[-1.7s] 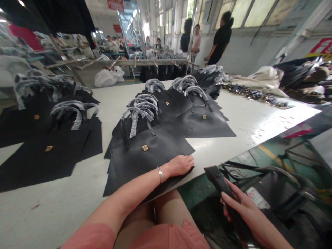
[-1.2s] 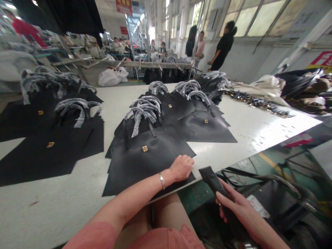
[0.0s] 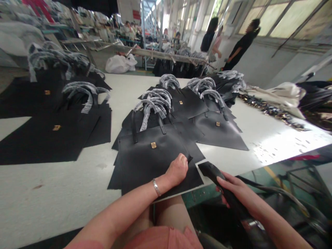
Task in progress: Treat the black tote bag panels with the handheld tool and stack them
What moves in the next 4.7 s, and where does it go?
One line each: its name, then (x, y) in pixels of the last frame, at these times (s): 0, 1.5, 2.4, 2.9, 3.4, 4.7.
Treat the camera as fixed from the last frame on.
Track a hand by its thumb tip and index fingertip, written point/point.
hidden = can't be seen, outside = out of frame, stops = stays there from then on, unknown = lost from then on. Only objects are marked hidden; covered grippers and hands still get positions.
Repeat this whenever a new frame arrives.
black handheld tool: (229, 196) (225, 195) (199, 142) (198, 140) (198, 151) hidden
black tote panel with gold clasp: (156, 159) (154, 160) (143, 150) stops
left hand: (186, 161)/(186, 164) (189, 164)/(189, 165) (180, 164)/(178, 148) (180, 168)/(179, 154) (181, 173)/(180, 157) unknown
right hand: (214, 176)/(212, 171) (213, 181)/(208, 177) (190, 133)/(190, 136) (188, 131)/(189, 135) (189, 142)/(188, 143) unknown

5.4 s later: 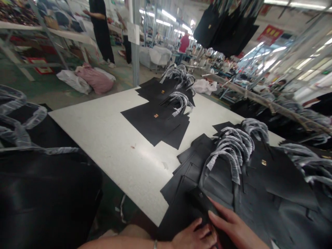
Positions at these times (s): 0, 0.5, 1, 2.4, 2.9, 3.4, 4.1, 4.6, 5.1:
black handheld tool: (210, 216) (216, 196) (215, 232) (206, 214) (214, 206) (216, 206) (241, 228) outside outside
black tote panel with gold clasp: (207, 227) (207, 227) (216, 242) (214, 230) (215, 228) (212, 234) (219, 245) (223, 248) hidden
left hand: outside/(214, 247) outside/(224, 240) (187, 190)/(189, 186) (181, 225)/(180, 224) (180, 225)/(180, 223) (181, 225)/(182, 224) (185, 217)/(187, 217) (203, 192)/(195, 189) unknown
right hand: (209, 209)/(203, 197) (206, 182)/(208, 173) (216, 234)/(214, 216) (197, 199)/(195, 192) (201, 187)/(201, 180) (202, 183)/(203, 174) (228, 203)/(225, 188) outside outside

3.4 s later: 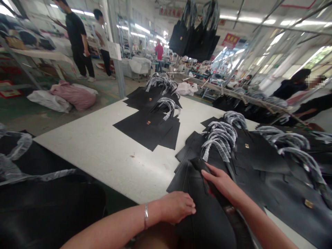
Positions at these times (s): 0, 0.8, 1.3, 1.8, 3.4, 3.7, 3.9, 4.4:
black handheld tool: (215, 188) (237, 200) outside outside (255, 222) (226, 211) (218, 201) (252, 203)
black tote panel with gold clasp: (218, 214) (226, 222) (230, 225) hidden (204, 216) (204, 216) (204, 216) (207, 213)
left hand: (191, 215)/(191, 214) (193, 207)/(195, 207) (204, 181)/(196, 180) unknown
right hand: (201, 172)/(200, 165) (223, 182)/(220, 172) outside/(274, 232) outside (243, 203)/(236, 191) (210, 195)/(203, 189) (204, 179)/(201, 172) (249, 196)/(248, 187)

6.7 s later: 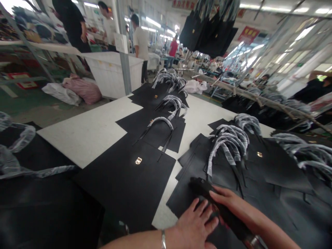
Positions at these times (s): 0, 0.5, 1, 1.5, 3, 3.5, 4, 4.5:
black handheld tool: (220, 206) (219, 209) (252, 205) outside (244, 232) (230, 217) outside outside
black tote panel with gold clasp: (223, 225) (223, 225) (223, 225) (223, 225) (223, 225) (223, 225) outside outside
left hand: outside/(218, 219) outside/(217, 218) outside/(214, 221) outside/(232, 225) outside/(226, 223) outside/(226, 225) (199, 197)/(193, 181) (198, 198)/(198, 185)
right hand: (205, 189)/(201, 190) (209, 193)/(204, 187) (236, 184)/(234, 174) (263, 226)/(256, 223) (231, 209)/(223, 198) (217, 194)/(211, 186) outside outside

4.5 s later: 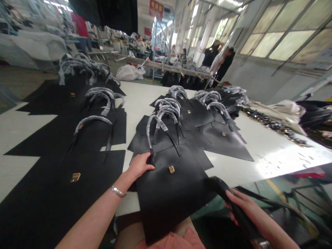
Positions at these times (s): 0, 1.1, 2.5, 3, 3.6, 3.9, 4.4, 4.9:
black handheld tool: (234, 206) (236, 187) (238, 180) (210, 185) (201, 181) (195, 169) (170, 172) (165, 171)
black tote panel with gold clasp: (174, 183) (171, 175) (173, 179) (170, 188) (167, 184) stops
left hand: (153, 167)/(151, 157) (149, 164)/(144, 160) (188, 143)/(184, 141) (180, 189)/(183, 178) (181, 188)/(183, 179) (181, 192)/(181, 178) (180, 191)/(179, 182) (180, 192)/(179, 181)
right hand: (223, 191)/(221, 192) (227, 172)/(226, 174) (234, 168)/(231, 168) (202, 177)/(198, 169) (191, 172)/(188, 167) (186, 161)/(185, 153) (154, 166)/(153, 162) (151, 167)/(150, 163)

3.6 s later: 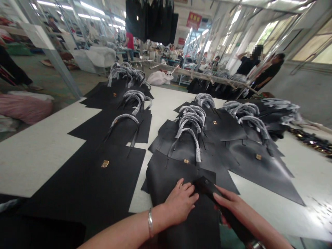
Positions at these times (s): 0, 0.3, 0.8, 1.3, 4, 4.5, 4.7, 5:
black handheld tool: (223, 207) (217, 191) (188, 185) (182, 183) hidden hidden hidden hidden
black tote panel with gold clasp: (182, 201) (182, 201) (182, 201) (182, 201) (109, 183) (110, 122) (114, 121) (111, 122)
left hand: (196, 207)/(200, 197) (196, 211)/(198, 196) (195, 210)/(194, 199) (194, 211)/(195, 198) (97, 151)/(99, 148) (95, 93)/(90, 90) (104, 93)/(91, 83) (174, 159)/(179, 148)
right hand: (212, 193)/(208, 185) (207, 179)/(206, 169) (173, 174)/(171, 168) (170, 174)/(168, 169) unknown

